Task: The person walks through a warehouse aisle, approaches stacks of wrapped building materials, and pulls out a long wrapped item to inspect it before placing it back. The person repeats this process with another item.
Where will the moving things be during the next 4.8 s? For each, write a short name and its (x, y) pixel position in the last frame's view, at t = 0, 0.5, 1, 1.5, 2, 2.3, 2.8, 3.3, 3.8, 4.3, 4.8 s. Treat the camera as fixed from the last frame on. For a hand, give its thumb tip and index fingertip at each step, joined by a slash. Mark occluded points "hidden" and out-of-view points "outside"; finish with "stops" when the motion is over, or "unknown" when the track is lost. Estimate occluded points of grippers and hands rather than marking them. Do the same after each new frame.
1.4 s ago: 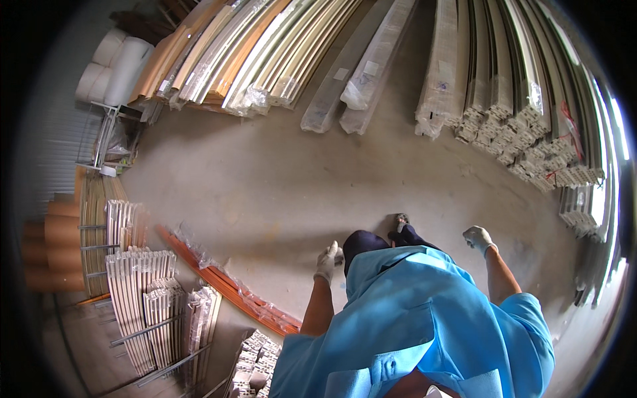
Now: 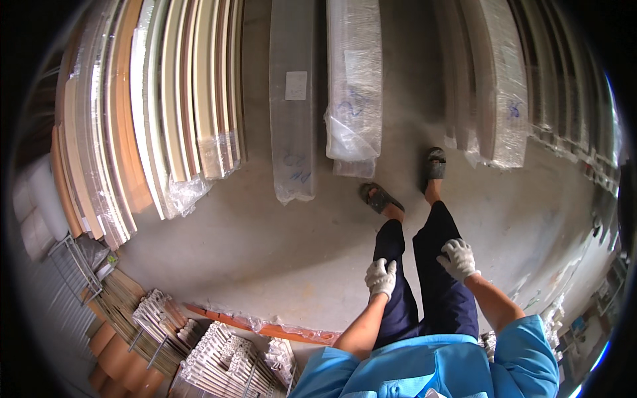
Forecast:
left hand: (395, 262)/(384, 262) (402, 268)/(389, 272) (404, 267)/(390, 272) stops

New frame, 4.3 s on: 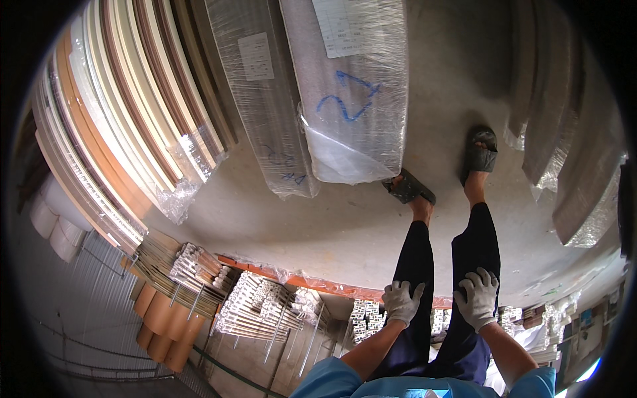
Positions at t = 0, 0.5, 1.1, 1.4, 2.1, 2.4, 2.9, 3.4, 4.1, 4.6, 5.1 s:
left hand: (423, 285)/(408, 287) (424, 285)/(408, 287) (423, 283)/(407, 284) (421, 282)/(405, 282) (426, 279)/(409, 280) (428, 278)/(411, 279) (425, 274)/(409, 272) (393, 324)/(378, 317) (363, 330)/(363, 322) (387, 322)/(389, 317) (341, 320)/(339, 314)
right hand: (458, 295)/(464, 284) (459, 295)/(464, 285) (458, 293)/(464, 284) (456, 293)/(462, 284) (456, 292)/(462, 283) (459, 291)/(464, 282) (462, 284)/(467, 276) (530, 263)/(541, 235) (511, 288)/(509, 279) (384, 317)/(378, 309) (294, 302)/(294, 295)

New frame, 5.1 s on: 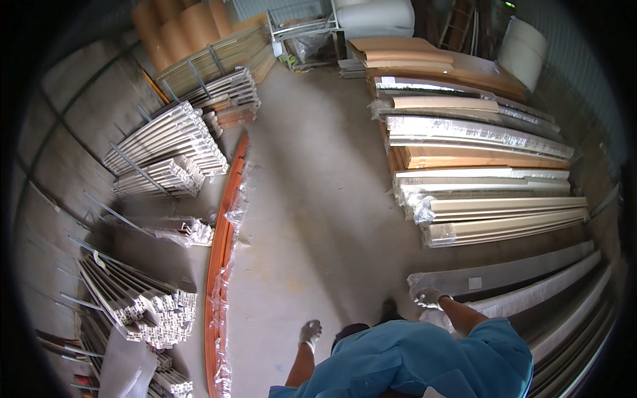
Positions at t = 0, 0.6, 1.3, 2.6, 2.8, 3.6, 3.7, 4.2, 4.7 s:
left hand: (317, 324)/(319, 321) (285, 307)/(288, 313) (306, 279)/(300, 286) (345, 395)/(336, 391) outside outside outside outside outside
right hand: (419, 304)/(416, 302) (405, 302)/(405, 301) (372, 351)/(373, 349) outside outside outside outside outside outside

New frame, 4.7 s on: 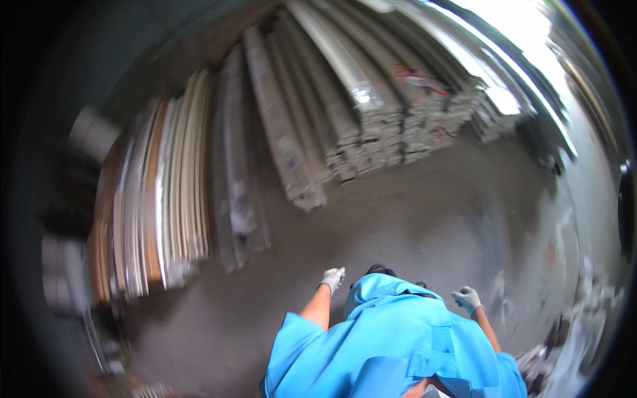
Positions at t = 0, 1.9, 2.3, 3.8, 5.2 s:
left hand: (344, 269)/(344, 276) (532, 167)/(532, 167) (537, 185)/(535, 189) (538, 132)/(536, 135) (521, 115)/(520, 127)
right hand: (453, 294)/(456, 296) (554, 263)/(553, 262) (572, 250)/(571, 252) (570, 146)/(570, 147) (533, 104)/(530, 106)

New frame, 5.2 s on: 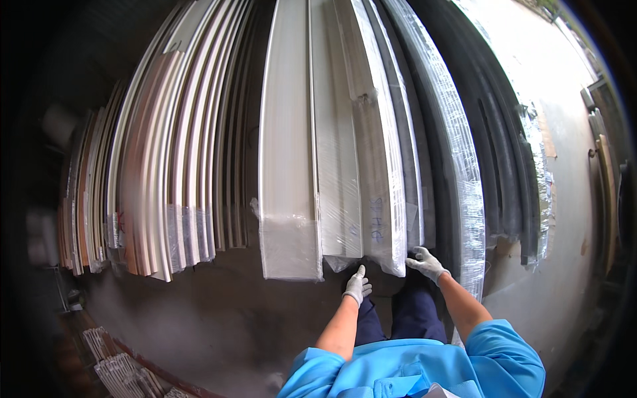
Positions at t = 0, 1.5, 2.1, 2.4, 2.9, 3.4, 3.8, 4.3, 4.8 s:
left hand: (362, 266)/(360, 274) (359, 257)/(365, 254) (361, 254)/(367, 250) (360, 248)/(365, 245) (363, 249)/(368, 247) (366, 254)/(372, 252) (372, 254)/(376, 251) (371, 252)/(377, 250) (366, 250)/(374, 250)
right hand: (407, 263)/(417, 250) (421, 228)/(430, 228) (412, 210)/(427, 207) (409, 211)/(425, 205) (413, 210)/(427, 209) (412, 213)/(426, 209) (417, 212)/(429, 208) stops

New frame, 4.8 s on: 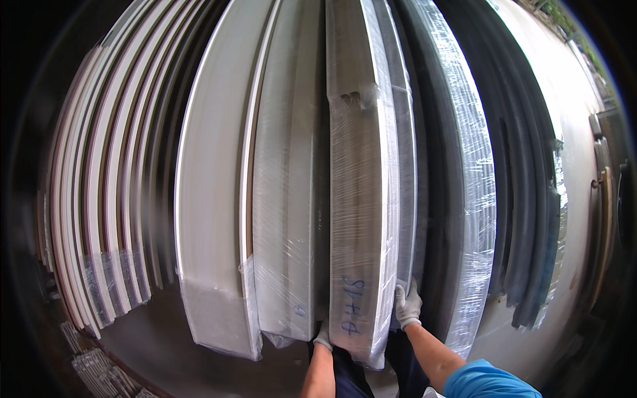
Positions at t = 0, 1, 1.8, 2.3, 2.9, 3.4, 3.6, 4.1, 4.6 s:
long plastic-wrapped bundle marked DH18: (360, 169) (386, 183) (355, 177) (354, 171) (371, 180) (386, 181) (377, 182) (344, 197) (358, 192)
left hand: (326, 310)/(337, 307) (343, 312)/(360, 315) (321, 273)/(346, 274) (331, 287)/(350, 286) (343, 291)/(357, 294) (355, 285)/(368, 287) (351, 284)/(366, 287) (343, 292)/(355, 291) (362, 289)/(372, 289)
right hand: (398, 286)/(412, 276) (412, 285)/(417, 276) (395, 299)/(407, 292) (404, 301)/(409, 292) (416, 300)/(417, 291) (421, 296)/(419, 291) (422, 304)/(419, 299) (396, 331)/(381, 327) (404, 342)/(390, 340)

